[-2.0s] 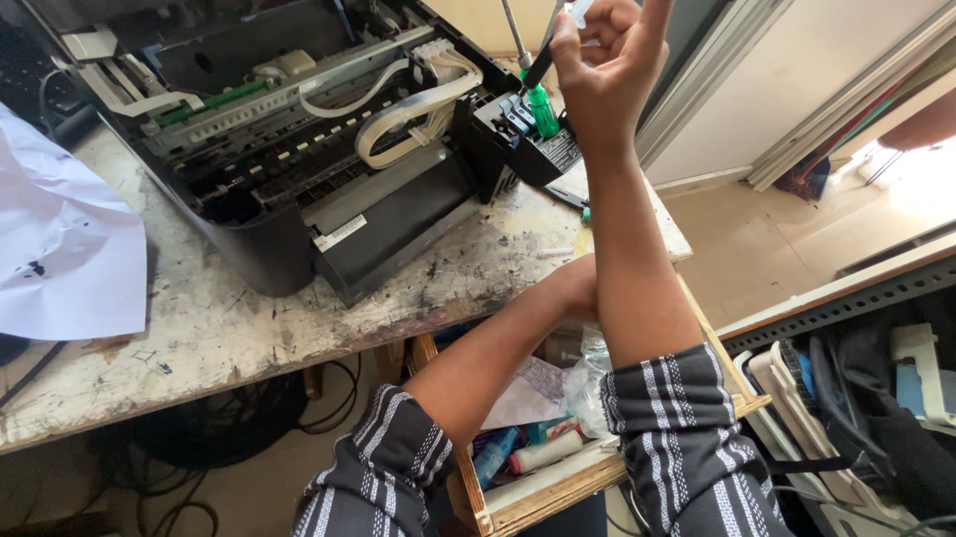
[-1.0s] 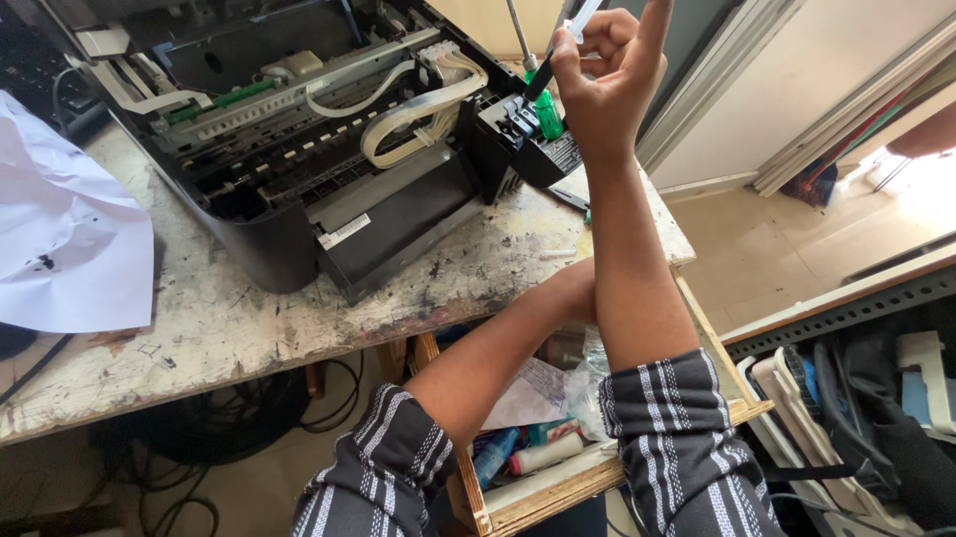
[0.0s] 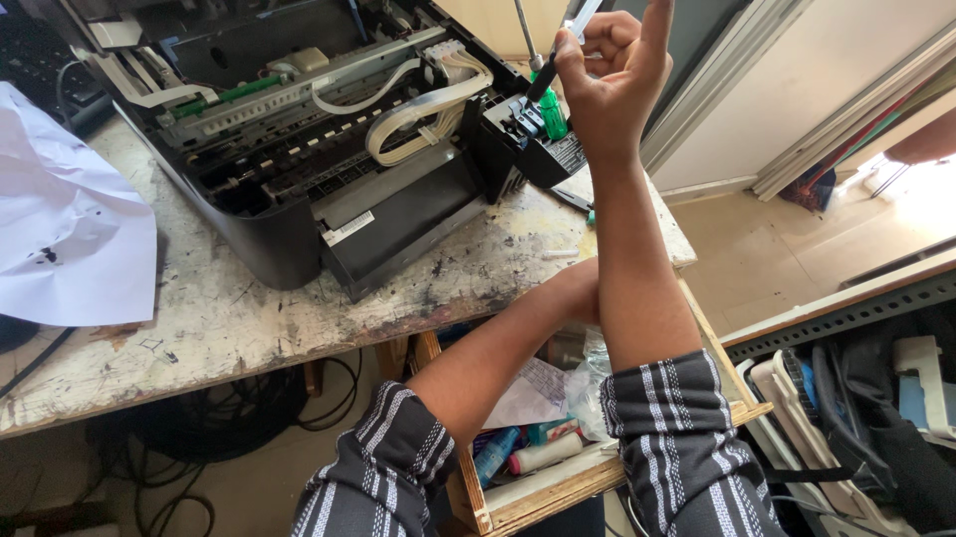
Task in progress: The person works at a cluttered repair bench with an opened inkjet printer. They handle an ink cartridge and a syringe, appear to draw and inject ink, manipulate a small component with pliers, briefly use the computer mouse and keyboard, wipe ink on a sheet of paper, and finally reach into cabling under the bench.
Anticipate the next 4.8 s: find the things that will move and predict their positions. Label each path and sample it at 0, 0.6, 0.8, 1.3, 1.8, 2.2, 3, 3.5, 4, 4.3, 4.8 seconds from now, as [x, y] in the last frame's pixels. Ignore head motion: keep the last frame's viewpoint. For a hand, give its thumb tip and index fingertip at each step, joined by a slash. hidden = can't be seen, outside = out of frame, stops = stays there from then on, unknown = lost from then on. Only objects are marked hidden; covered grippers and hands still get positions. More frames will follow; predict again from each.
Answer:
left hand: [654, 332]/[681, 294] [646, 339]/[676, 298] [650, 335]/[675, 296] [653, 336]/[679, 298] [648, 336]/[674, 297] [649, 337]/[677, 297] [647, 331]/[670, 293] [640, 337]/[667, 296] [645, 336]/[673, 294] [649, 334]/[678, 292] [598, 311]/[600, 292]
right hand: [568, 37]/outside [568, 39]/outside [570, 37]/outside [567, 37]/outside [576, 34]/outside [579, 34]/outside [591, 27]/outside [597, 28]/outside [585, 28]/outside [577, 30]/outside [555, 33]/outside

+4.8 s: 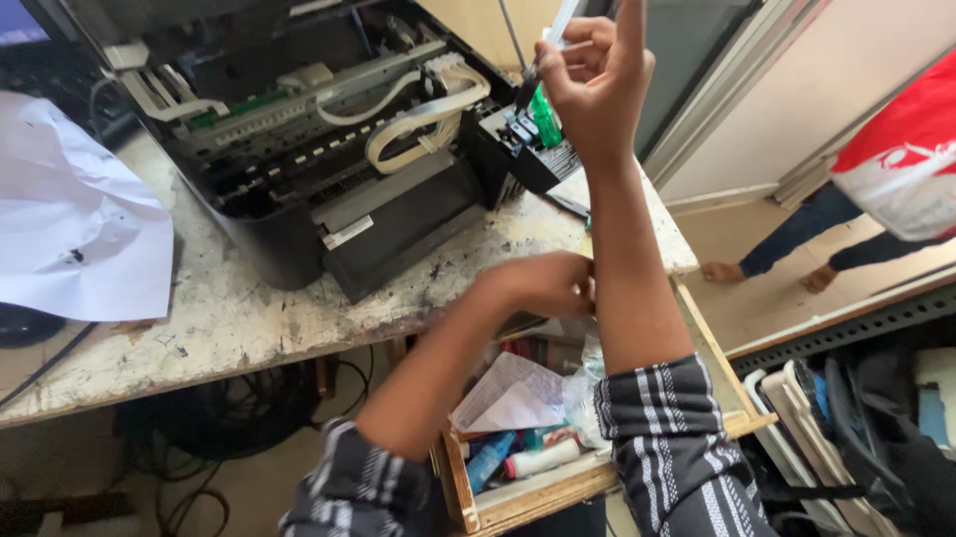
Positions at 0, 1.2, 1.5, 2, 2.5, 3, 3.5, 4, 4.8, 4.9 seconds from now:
left hand: [595, 315]/[598, 296] [477, 121]/[474, 103] [479, 126]/[475, 106] [464, 127]/[472, 105] [477, 122]/[473, 103] stops
right hand: [546, 44]/outside [537, 57]/outside [539, 58]/outside [539, 53]/outside [542, 54]/outside [543, 55]/outside [549, 52]/[601, 12] [546, 54]/[601, 7] [545, 56]/[595, 16] [545, 56]/[594, 18]

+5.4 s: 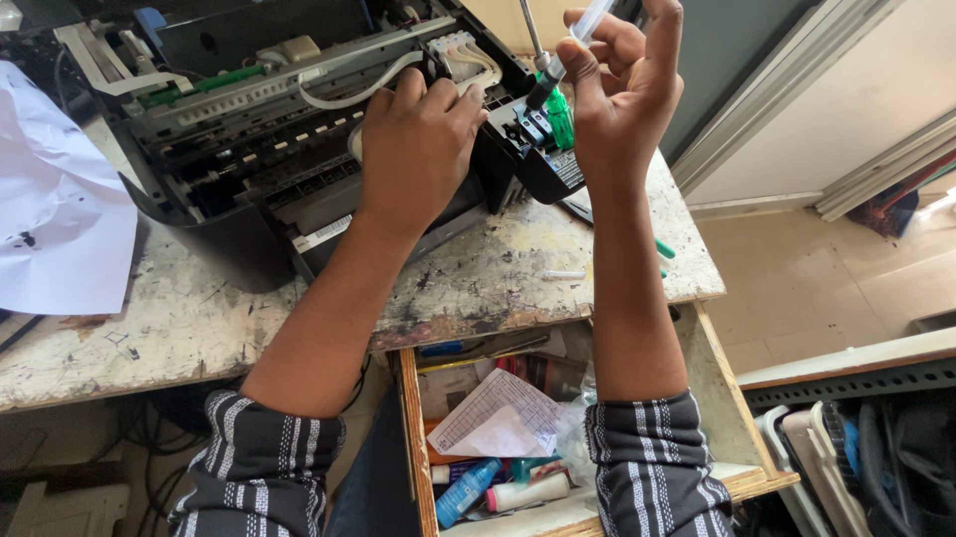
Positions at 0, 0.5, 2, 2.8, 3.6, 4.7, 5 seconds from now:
clear plastic syringe with needle: [563, 58] [562, 60] [560, 62] [560, 64] [560, 64] [547, 73] [545, 79]
left hand: [482, 120]/[477, 91] [481, 119]/[475, 92] [482, 117]/[474, 91] [482, 119]/[475, 92] [481, 120]/[474, 92] [467, 130]/[464, 110] [456, 136]/[459, 107]
right hand: [567, 39]/[625, 1] [567, 41]/outside [563, 39]/outside [564, 41]/outside [563, 42]/[603, 4] [560, 50]/[579, 48] [549, 53]/[575, 47]

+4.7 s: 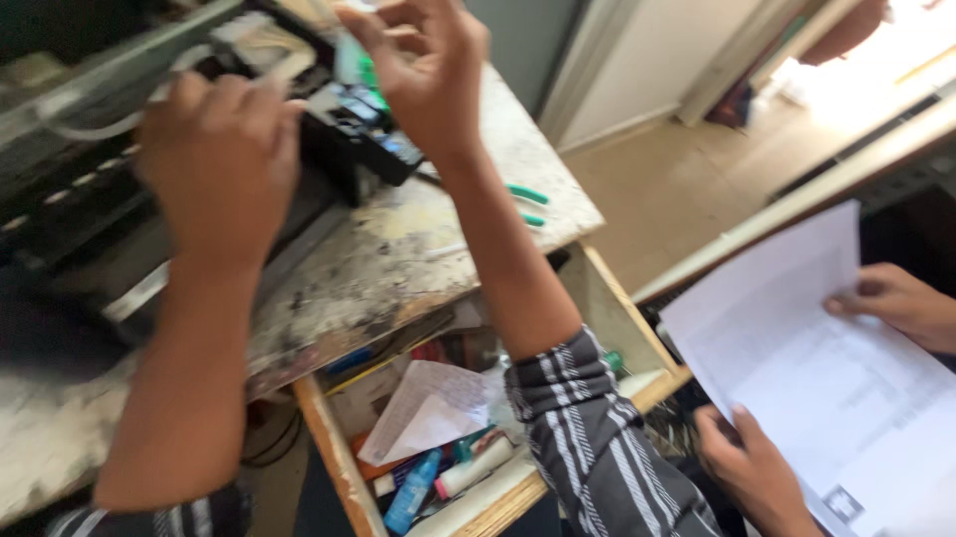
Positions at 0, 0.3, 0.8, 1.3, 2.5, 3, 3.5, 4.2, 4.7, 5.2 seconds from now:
clear plastic syringe with needle: [348, 39] [344, 46] [330, 54] [330, 53] [348, 36] [347, 37] [349, 38] [357, 35] stops
left hand: [285, 121]/[272, 99] [276, 130]/[265, 97] [271, 133]/[259, 105] [279, 129]/[267, 96] [297, 112]/[275, 81] stops
right hand: [352, 11]/[373, 4] [336, 16]/[366, 4] [327, 40]/[340, 25] [342, 32]/[368, 42] [358, 9]/[375, 6] [358, 8]/[375, 9] [363, 6]/[377, 9] [372, 5]/[399, 11] [365, 11]/outside [368, 7]/[375, 10]

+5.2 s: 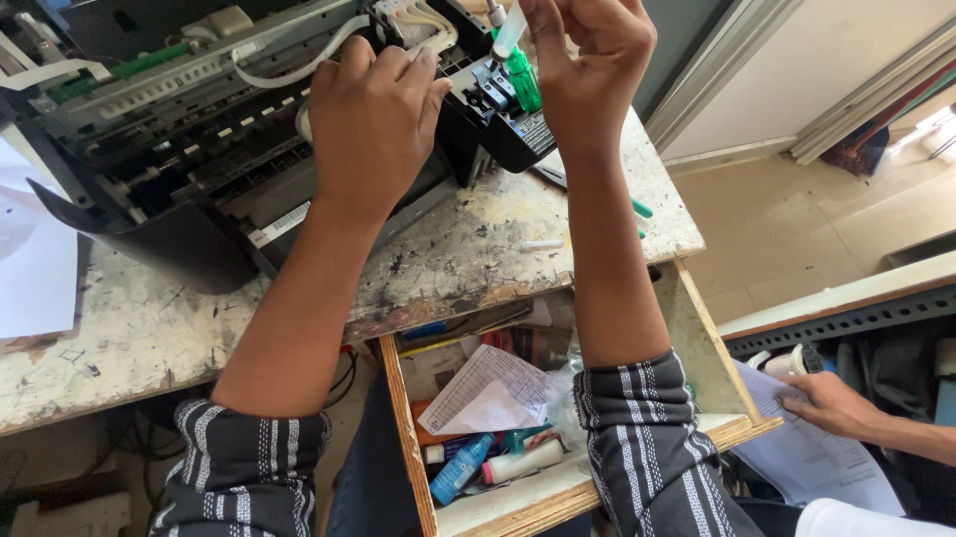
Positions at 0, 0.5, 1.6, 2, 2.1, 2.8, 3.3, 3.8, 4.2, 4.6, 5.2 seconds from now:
clear plastic syringe with needle: [514, 24] [513, 24] [544, 17] [615, 127] [630, 168] [570, 205] [563, 220] [559, 217] [555, 221] [562, 219] [566, 220]
left hand: [440, 88]/[426, 59] [441, 87]/[427, 56] [386, 61]/[393, 18] [414, 92]/[428, 78] [437, 101]/[446, 94] [514, 229]/[493, 208] [513, 212]/[491, 205] [491, 196]/[495, 201] [485, 204]/[495, 208] [490, 199]/[500, 205] [502, 202]/[506, 206]
right hand: outside outside [589, 6]/[600, 0] [660, 119]/[677, 101] [651, 152]/[668, 120] [587, 205]/[609, 194] [554, 237]/[566, 207] [561, 222]/[558, 209] [552, 228]/[548, 217] [548, 231]/[555, 208] [559, 224]/[561, 211]

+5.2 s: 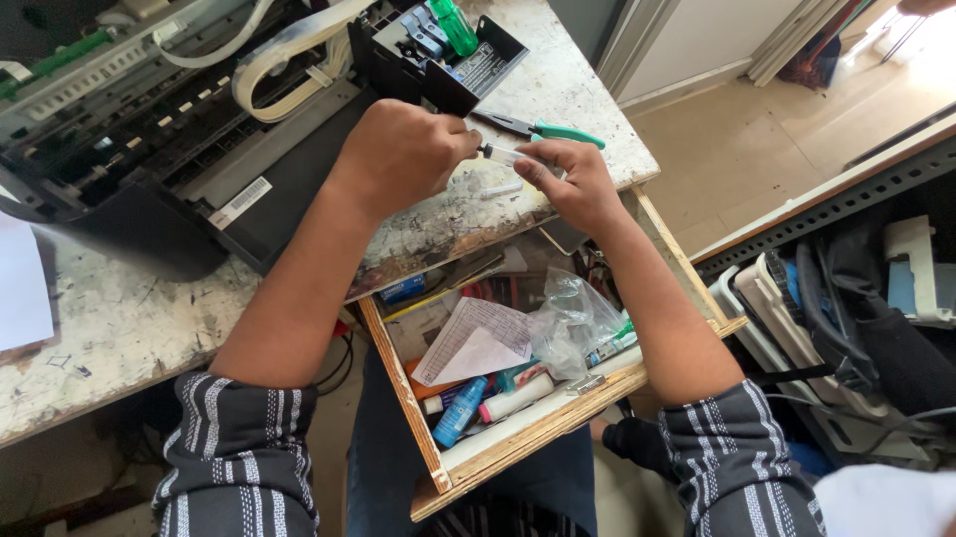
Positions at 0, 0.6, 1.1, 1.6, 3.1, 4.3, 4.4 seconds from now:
clear plastic syringe with needle: [523, 160] [517, 170] [537, 155] [551, 147] [544, 145] [504, 195] [505, 196]
crumpled ink-stained white paper: [22, 286] [22, 286] [22, 286] [22, 286] [264, 146] [326, 143] [326, 143]
left hand: [457, 150]/[462, 153] [450, 156]/[463, 157] [480, 186]/[480, 146] [429, 206]/[393, 167] [451, 223]/[433, 228] [396, 178]/[438, 149] [396, 170]/[416, 159]
right hand: [518, 165]/[519, 153] [520, 164]/[519, 187] [529, 166]/[537, 150] [536, 151]/[547, 134] [537, 158]/[547, 138] [500, 215]/[499, 189] [500, 214]/[498, 189]

